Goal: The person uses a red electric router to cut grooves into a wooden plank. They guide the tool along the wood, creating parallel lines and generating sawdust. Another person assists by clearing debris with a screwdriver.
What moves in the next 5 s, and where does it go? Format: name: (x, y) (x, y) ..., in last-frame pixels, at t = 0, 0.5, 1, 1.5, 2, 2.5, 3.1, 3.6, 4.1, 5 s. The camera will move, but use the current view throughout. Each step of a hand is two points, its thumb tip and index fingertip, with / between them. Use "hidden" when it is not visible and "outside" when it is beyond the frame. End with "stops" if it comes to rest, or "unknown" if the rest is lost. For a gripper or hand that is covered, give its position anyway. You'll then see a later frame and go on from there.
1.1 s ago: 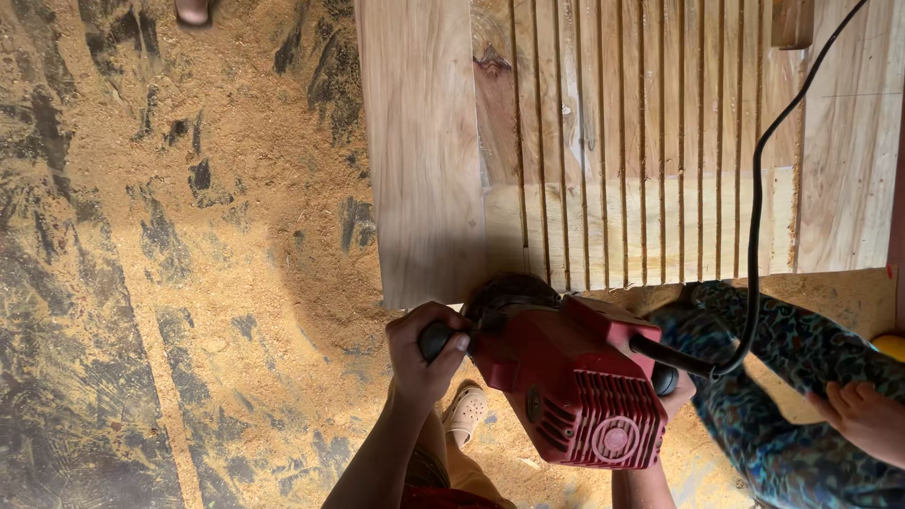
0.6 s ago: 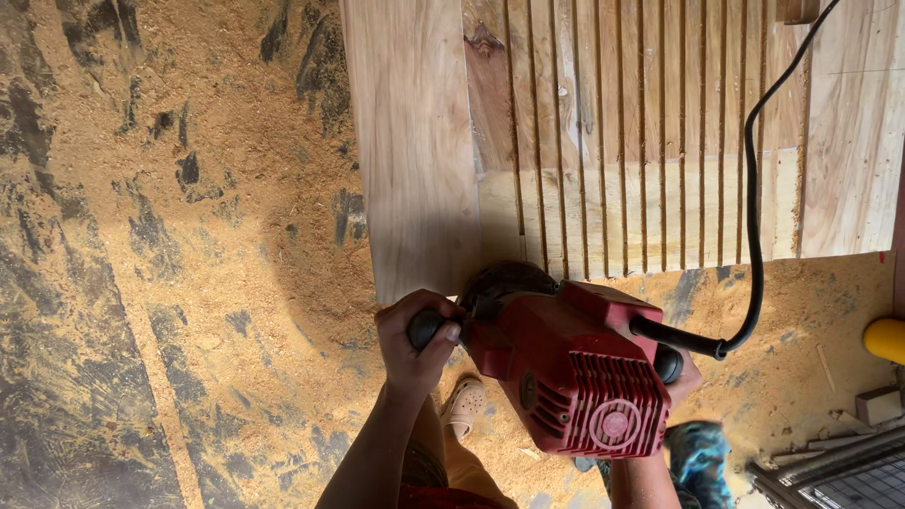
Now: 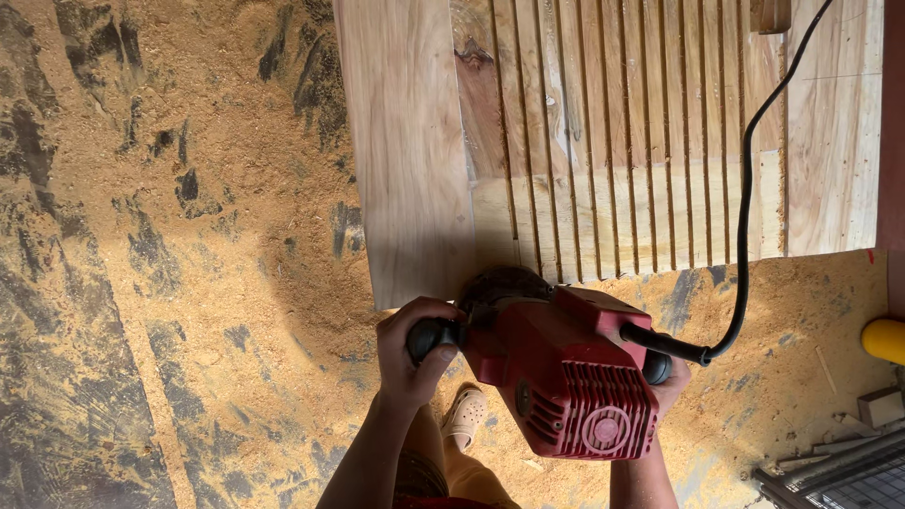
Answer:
red electric router: (554, 368) (551, 369) (550, 370) (550, 362) (557, 386) (613, 484) (840, 434) outside (873, 100) (774, 164)
left hand: (455, 346)/(453, 313) (452, 326)/(445, 315) (457, 326)/(447, 315) (452, 326)/(448, 321) (459, 367)/(455, 360) (512, 440)/(510, 443) (688, 342)/(688, 319) (807, 146)/(844, 135) (713, 78)/(739, 60) (628, 159)/(645, 140)
right hand: (654, 362)/(657, 350) (645, 352)/(645, 346) (635, 349)/(639, 342) (629, 350)/(632, 348) (631, 377)/(629, 381) (698, 502)/(701, 492) outside outside outside (855, 255)/(858, 237)

